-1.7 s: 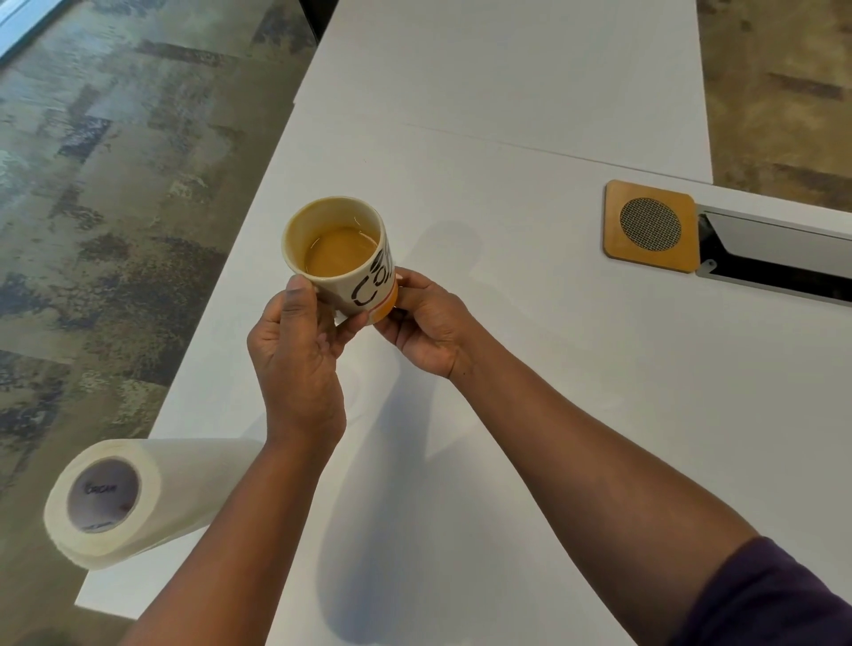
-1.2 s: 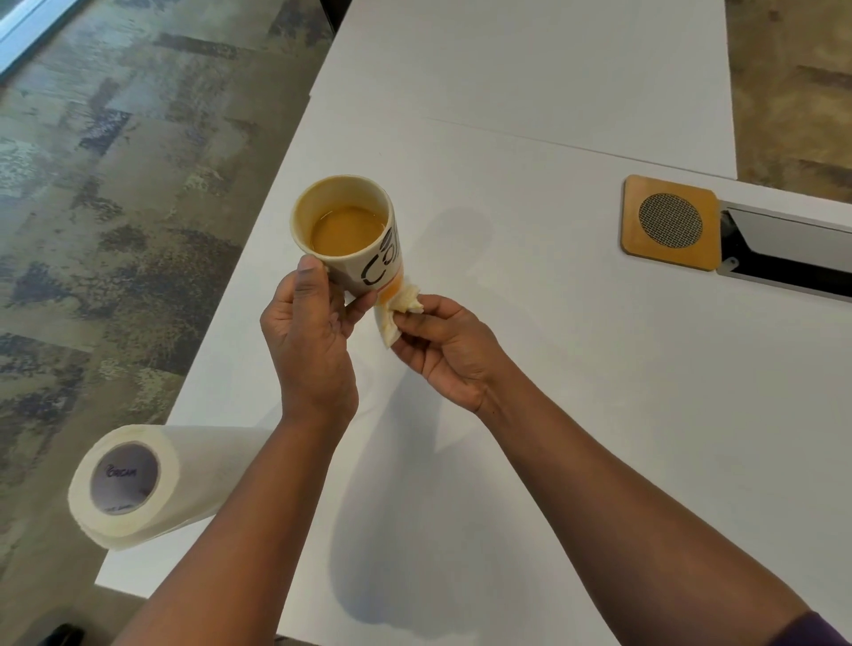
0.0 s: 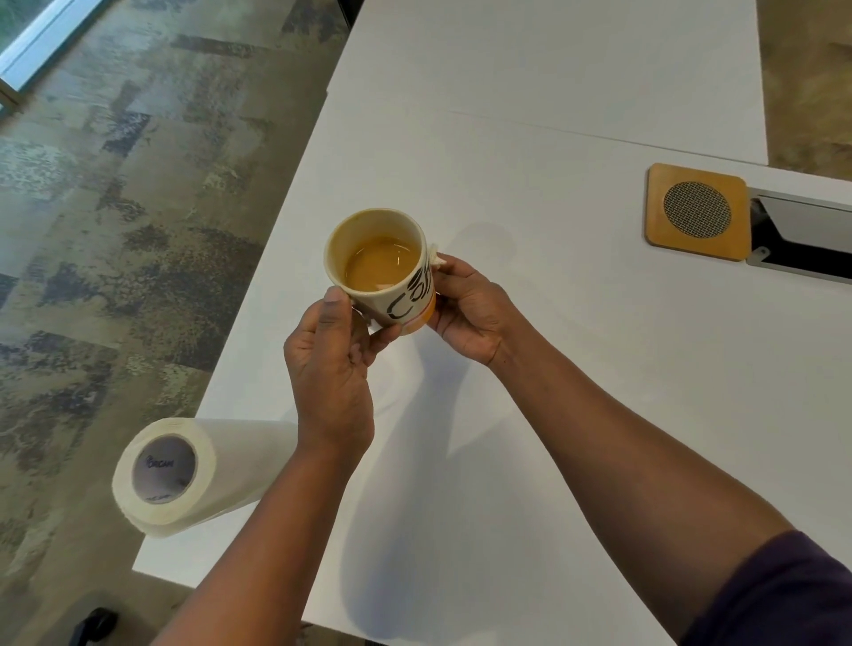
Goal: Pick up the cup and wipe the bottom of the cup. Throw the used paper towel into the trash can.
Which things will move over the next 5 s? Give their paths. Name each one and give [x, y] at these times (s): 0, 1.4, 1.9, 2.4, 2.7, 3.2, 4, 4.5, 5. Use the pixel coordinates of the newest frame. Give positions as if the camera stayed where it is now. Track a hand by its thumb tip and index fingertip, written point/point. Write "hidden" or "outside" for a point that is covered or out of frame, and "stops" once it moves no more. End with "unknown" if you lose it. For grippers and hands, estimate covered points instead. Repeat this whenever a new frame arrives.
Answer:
cream coffee mug with orange base: [383, 270] [373, 252] [372, 248] [377, 250] [378, 254] [382, 263] [379, 269] stops
crumpled stained paper towel: [435, 260] [439, 262] [396, 357] [473, 354] [477, 356] [468, 358] [453, 358] [416, 399] [383, 543]
left hand: [340, 293]/[379, 317] [326, 281]/[361, 310] [340, 281]/[368, 305] [361, 278]/[382, 292] [365, 279]/[387, 298] [372, 290]/[389, 301] [385, 318]/[364, 312] [405, 405]/[402, 389] [370, 545]/[360, 531]
right hand: [421, 280]/[414, 261] [428, 276]/[427, 258] [403, 361]/[405, 347] [478, 363]/[489, 350] [486, 363]/[496, 351] [474, 364]/[483, 354] [458, 362]/[459, 348] [428, 415]/[417, 397] [382, 537]/[367, 536]

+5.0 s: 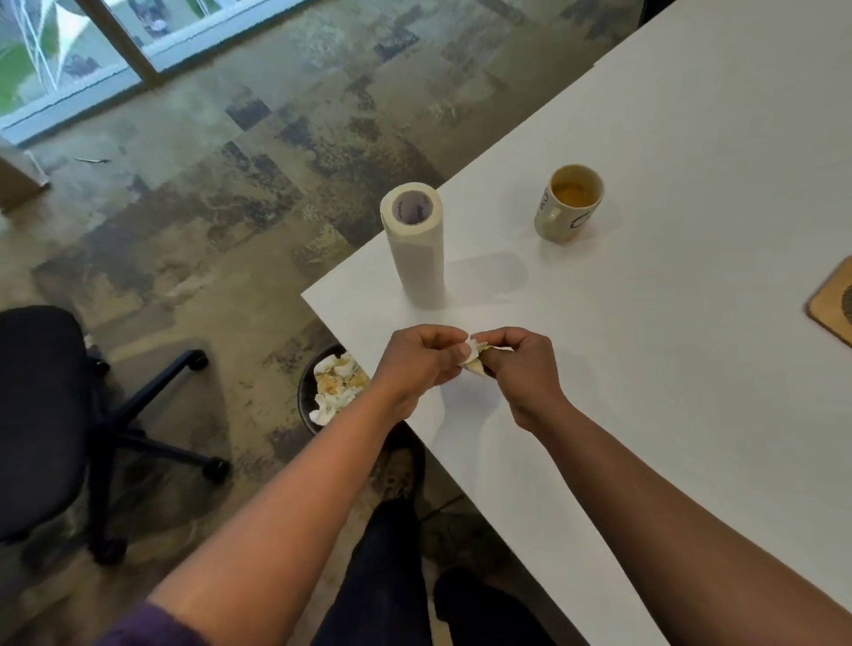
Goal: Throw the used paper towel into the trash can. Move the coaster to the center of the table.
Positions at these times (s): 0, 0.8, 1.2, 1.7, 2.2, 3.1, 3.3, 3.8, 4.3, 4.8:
crumpled stained paper towel: [474, 356] [296, 359] [318, 370] [333, 372] hidden hidden hidden hidden hidden hidden
left hand: [467, 349]/[465, 338] [296, 362]/[293, 357] [317, 374]/[314, 373] [323, 387]/[322, 376] [309, 316]/[316, 312] [589, 358]/[584, 339] [656, 354]/[652, 334] [762, 308]/[766, 282] [805, 300]/[815, 275] [787, 294]/[797, 276]
right hand: [474, 353]/[470, 342] [431, 335]/[447, 318] [431, 339]/[449, 317] [432, 339]/[450, 318] [431, 334]/[445, 316] [653, 385]/[669, 356] [709, 387]/[742, 365] [838, 361]/outside outside outside

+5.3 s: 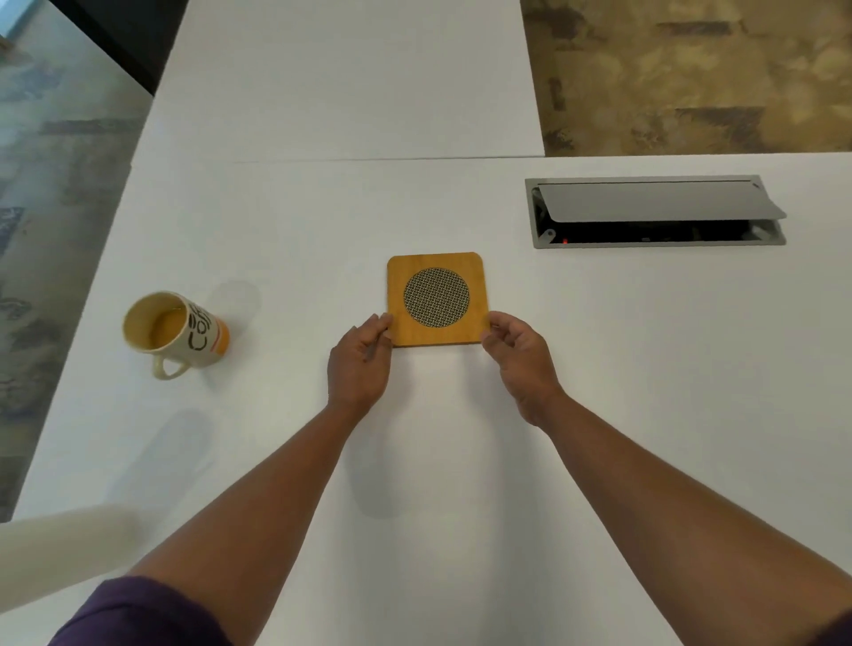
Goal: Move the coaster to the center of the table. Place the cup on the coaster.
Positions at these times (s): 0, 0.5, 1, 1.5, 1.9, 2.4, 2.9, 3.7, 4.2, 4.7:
cream coffee mug with orange base: [176, 332] [176, 332] [176, 332] [176, 332] [176, 332] [176, 332] [176, 332] [170, 327] [208, 324] [351, 345]
square wooden coaster with mesh center: [437, 298] [405, 387] stops
left hand: [385, 340]/[390, 321] [352, 431]/[353, 404] [374, 450]/[360, 407] [385, 447]/[368, 400] [385, 448]/[368, 401] [284, 409]/[280, 406] [163, 369]/[149, 359] [149, 363]/[145, 356] [188, 365]/[195, 368] [331, 394]/[334, 411]
right hand: [483, 340]/[484, 321] [444, 448]/[450, 413] [433, 447]/[454, 407] [428, 442]/[445, 399] [421, 446]/[442, 404] [381, 422]/[380, 406] [197, 367]/[219, 309] [162, 358]/[160, 310] [193, 366]/[206, 310] [337, 389]/[356, 334]

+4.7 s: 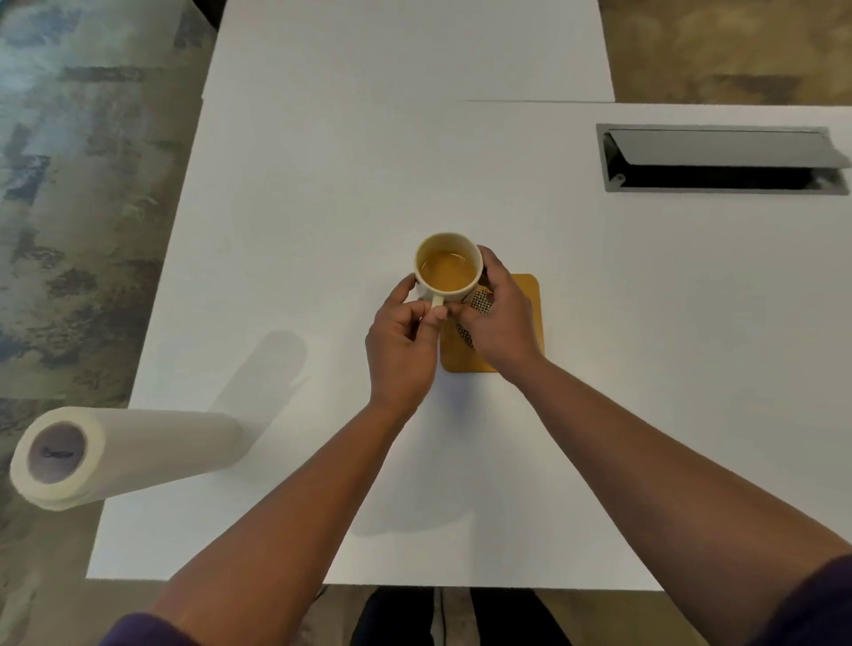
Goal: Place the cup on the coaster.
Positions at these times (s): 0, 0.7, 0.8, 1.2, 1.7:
cream coffee mug with orange base: [449, 269] [496, 297] [497, 300] [495, 305] [493, 306]
left hand: [437, 309]/[440, 325] [500, 339]/[498, 339] [505, 342]/[499, 343] [474, 337]/[458, 302] [490, 344]/[475, 290]
right hand: [443, 305]/[463, 254] [497, 332]/[515, 274] [500, 333]/[515, 275] [499, 346]/[512, 284] [494, 344]/[512, 286]

